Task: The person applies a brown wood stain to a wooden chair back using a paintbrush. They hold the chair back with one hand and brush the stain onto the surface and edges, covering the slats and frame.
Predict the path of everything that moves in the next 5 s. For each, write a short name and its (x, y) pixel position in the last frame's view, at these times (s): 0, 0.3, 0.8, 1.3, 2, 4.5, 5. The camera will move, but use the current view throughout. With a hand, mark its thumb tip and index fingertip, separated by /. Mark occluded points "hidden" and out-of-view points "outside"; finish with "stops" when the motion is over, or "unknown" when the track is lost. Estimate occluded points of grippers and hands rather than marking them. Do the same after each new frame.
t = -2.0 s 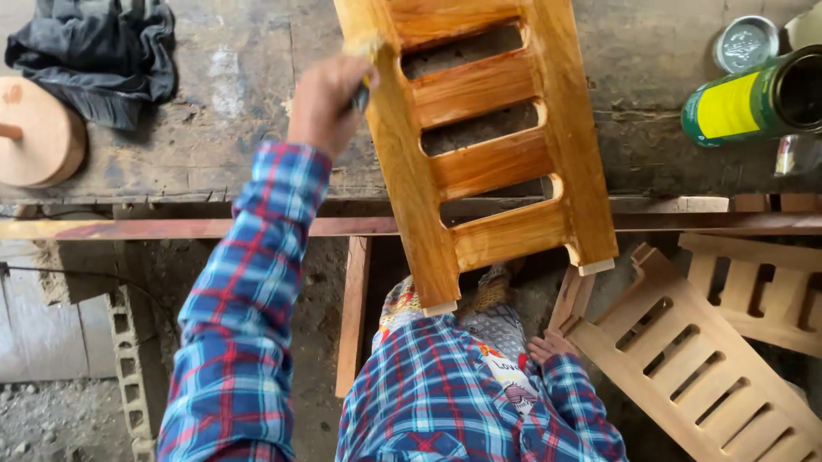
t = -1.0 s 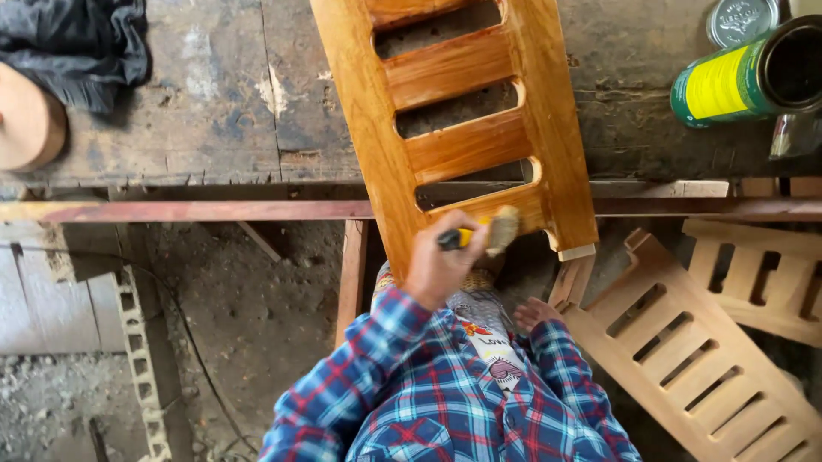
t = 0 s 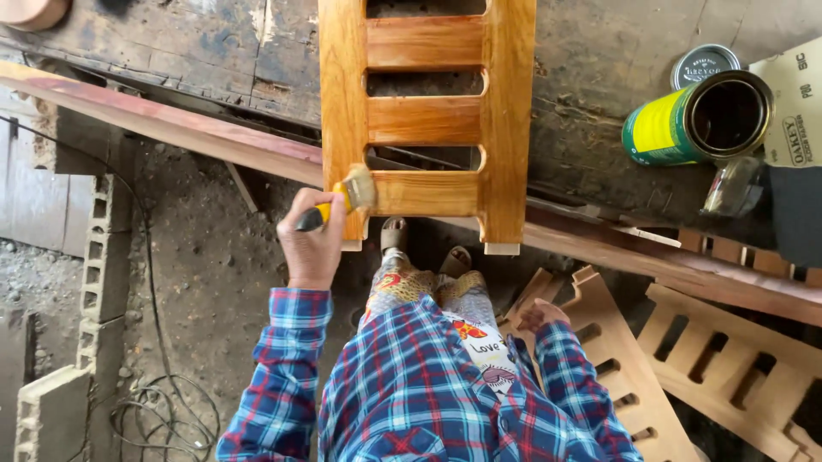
yellow and black paintbrush: (338, 203) (444, 135) (354, 131) (377, 75) (392, 84) (332, 139) outside
left hand: (345, 197)/(343, 200) (442, 132)/(437, 133) (362, 121)/(358, 122) (378, 61)/(365, 64) (400, 76)/(390, 74) (337, 154)/(346, 144) outside
right hand: (534, 302)/(534, 300) (540, 293)/(540, 289) (524, 288)/(524, 284) (513, 307)/(505, 309) (512, 302)/(511, 304) (528, 290)/(519, 297) (503, 349)/(492, 340)

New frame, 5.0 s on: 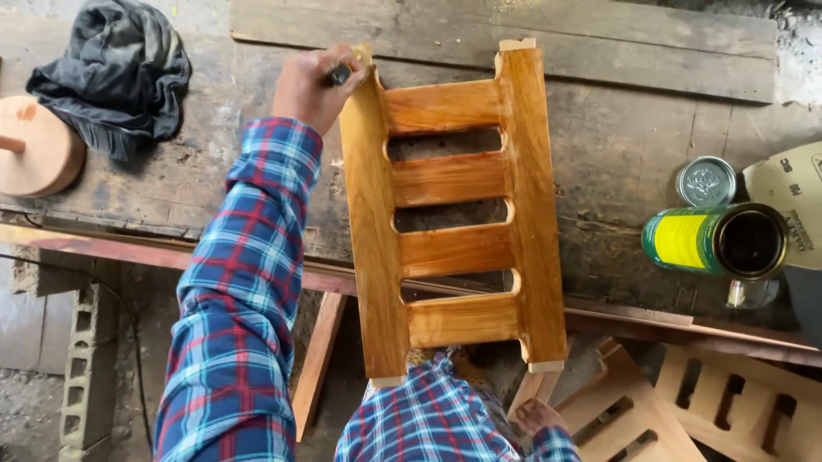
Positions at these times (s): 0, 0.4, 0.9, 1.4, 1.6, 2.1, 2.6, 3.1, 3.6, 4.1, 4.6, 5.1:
yellow and black paintbrush: (351, 67) (368, 264) (361, 406) (364, 455) (389, 460) (512, 340) (372, 349) (407, 241) (448, 192) (460, 150) (413, 180) (476, 220)
stained slatted wooden chair back: (451, 213) (451, 213) (451, 213) (451, 213) (451, 213) (451, 213) (451, 213) (451, 213) (451, 213) (451, 213) (451, 213) (437, 202)
left hand: (356, 76)/(353, 76) (372, 280)/(377, 278) (375, 418)/(378, 416) outside outside (526, 352)/(532, 354) (381, 334)/(382, 341) (388, 238)/(378, 242) (451, 184)/(448, 194) (462, 138)/(459, 148) (417, 168)/(406, 167) (477, 233)/(486, 231)
right hand: (528, 430)/(515, 419) (550, 397)/(532, 393) (557, 382)/(555, 378) (556, 385)/(548, 384) (544, 377)/(542, 372) (541, 384)/(542, 378) (541, 409)/(536, 386) (548, 395)/(545, 398) (568, 422)/(542, 406) (558, 416)/(530, 400) (550, 341)/(525, 333) (548, 352)/(534, 345)

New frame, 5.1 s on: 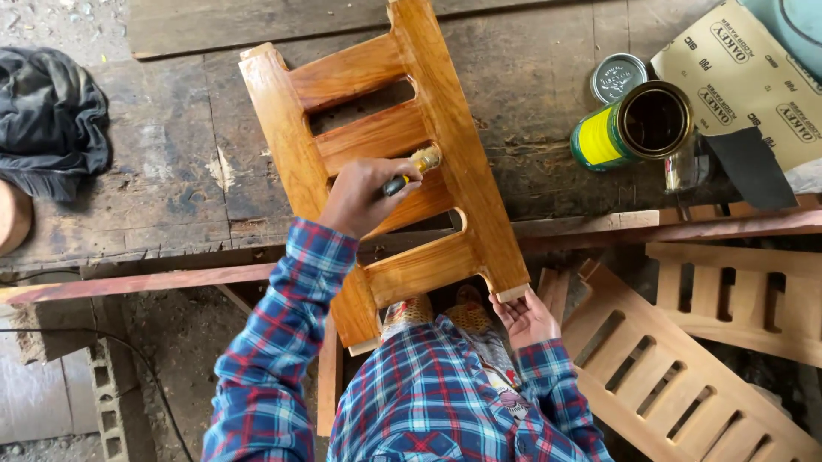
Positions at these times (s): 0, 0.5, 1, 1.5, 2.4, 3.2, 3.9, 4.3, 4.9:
yellow and black paintbrush: (411, 172) (393, 137) (397, 142) (389, 133) (417, 217) (292, 203) (252, 351) (340, 388) (354, 343)
left hand: (416, 184)/(422, 179) (401, 128)/(394, 121) (411, 152)/(411, 144) (403, 136)/(399, 131) (434, 219)/(429, 212) (299, 198)/(288, 203) (230, 361)/(245, 366) (319, 386)/(322, 359) (336, 331)/(340, 329)
right hand: (530, 289)/(517, 286) (541, 290)/(531, 292) (542, 286)/(533, 290) (550, 279)/(539, 283) (556, 268)/(549, 280) (525, 286)/(518, 288) (508, 298)/(492, 291) (507, 290)/(501, 283) (503, 290)/(500, 278)

